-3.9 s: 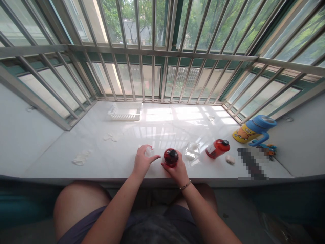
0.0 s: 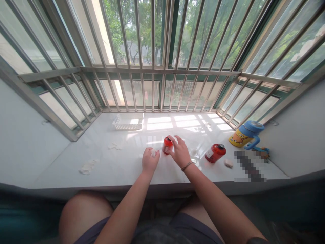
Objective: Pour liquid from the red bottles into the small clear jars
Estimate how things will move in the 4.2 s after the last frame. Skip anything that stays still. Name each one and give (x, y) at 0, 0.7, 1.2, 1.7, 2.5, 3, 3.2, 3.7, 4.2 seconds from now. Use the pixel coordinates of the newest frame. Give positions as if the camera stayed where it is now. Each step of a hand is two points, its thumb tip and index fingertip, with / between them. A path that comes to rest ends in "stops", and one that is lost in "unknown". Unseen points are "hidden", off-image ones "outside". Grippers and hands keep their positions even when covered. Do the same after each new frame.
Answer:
red bottle with black cap: (168, 145) (168, 142) (168, 142) (168, 142) (168, 142) (169, 142) (167, 144) (204, 144) (205, 137)
red bottle with black cap: (215, 153) (215, 153) (215, 153) (215, 153) (198, 140) (170, 127) stops
small clear glass jar: (153, 154) (155, 151) (154, 159) (153, 159) (153, 159) (153, 158) (154, 157) (176, 143) (186, 138)
small clear glass jar: (194, 155) (188, 146) (186, 142) (175, 138) (159, 132) stops
left hand: (157, 151)/(155, 153) (159, 150)/(157, 151) (157, 156)/(155, 159) (156, 156)/(155, 160) (156, 156)/(155, 159) (157, 156)/(155, 159) (157, 155)/(156, 157) (185, 144)/(178, 141) (189, 149)/(189, 149)
right hand: (171, 149)/(169, 137) (177, 148)/(183, 136) (183, 143)/(189, 133) unknown

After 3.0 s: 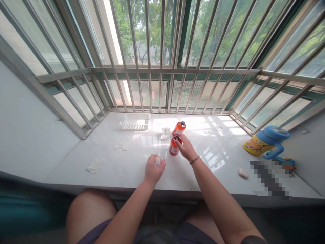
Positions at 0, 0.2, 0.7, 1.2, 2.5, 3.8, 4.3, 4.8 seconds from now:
red bottle with black cap: (175, 146) (174, 147) (214, 149) (216, 142) stops
small clear glass jar: (158, 161) (159, 160) (183, 146) (194, 141) stops
small clear glass jar: (166, 134) (166, 134) (166, 134) (166, 134) (153, 141) (153, 146) stops
crumpled white wipe: (94, 165) (94, 165) (94, 165) (94, 165) (94, 165) (105, 168) (146, 172) (164, 181)
left hand: (162, 160)/(160, 163) (163, 158)/(161, 160) (193, 148)/(185, 145) (198, 155)/(198, 155) (158, 233)/(157, 231) (118, 167)/(109, 165) (161, 185)/(154, 171) (165, 193)/(170, 188)
right hand: (176, 139)/(176, 133) (169, 148)/(173, 137) (210, 145)/(219, 141) (212, 138)/(221, 134) (154, 145)/(151, 139) (191, 169)/(191, 164) (190, 169)/(190, 166) (190, 168)/(190, 167)

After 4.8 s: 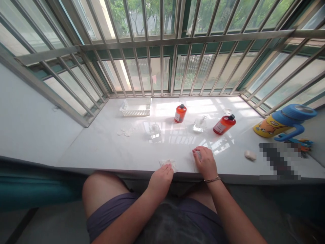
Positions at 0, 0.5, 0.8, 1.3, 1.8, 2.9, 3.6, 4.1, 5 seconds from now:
crumpled white wipe: (168, 164) (159, 158) (147, 154) (146, 154) (148, 148) (188, 163) (194, 159) (204, 146) (189, 137)
left hand: (169, 175)/(173, 170) (155, 154)/(154, 156) (145, 151)/(144, 151) (143, 153)/(143, 148) (154, 157)/(153, 150) (152, 159)/(152, 156) (138, 156)/(137, 156) stops

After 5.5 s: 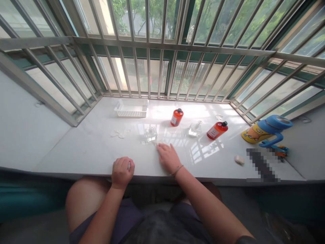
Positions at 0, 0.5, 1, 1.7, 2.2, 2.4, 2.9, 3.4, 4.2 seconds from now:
crumpled white wipe: (160, 146) (140, 155) (207, 158) (148, 166) (154, 165) (155, 167) (150, 168) (178, 170) (177, 169)
left hand: (131, 161)/(132, 163) (130, 162)/(131, 162) (131, 162)/(131, 162) (137, 164)/(138, 163) (157, 176)/(161, 172) (157, 176)/(157, 171) (144, 170)/(145, 166) (146, 168)/(147, 166) (157, 171)/(160, 169)
right hand: (162, 156)/(157, 148) (141, 169)/(136, 160) (207, 161)/(205, 157) (146, 187)/(141, 174) (177, 184)/(171, 175) (192, 183)/(186, 175) (150, 184)/(146, 174) (182, 180)/(178, 178) (176, 175)/(173, 176)

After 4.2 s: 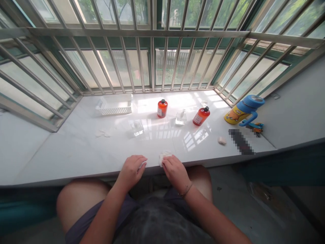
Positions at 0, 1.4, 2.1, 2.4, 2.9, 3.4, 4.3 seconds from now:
crumpled white wipe: (164, 158) (159, 161) (159, 161) (158, 155) (159, 159) (159, 155) (97, 150)
left hand: (144, 163)/(147, 161) (157, 157)/(159, 151) (157, 153)/(157, 154) (155, 148)/(156, 149) (158, 165)/(159, 164) (157, 159)/(158, 153) (94, 147)/(89, 146)
right hand: (164, 164)/(161, 165) (180, 145)/(179, 146) stops

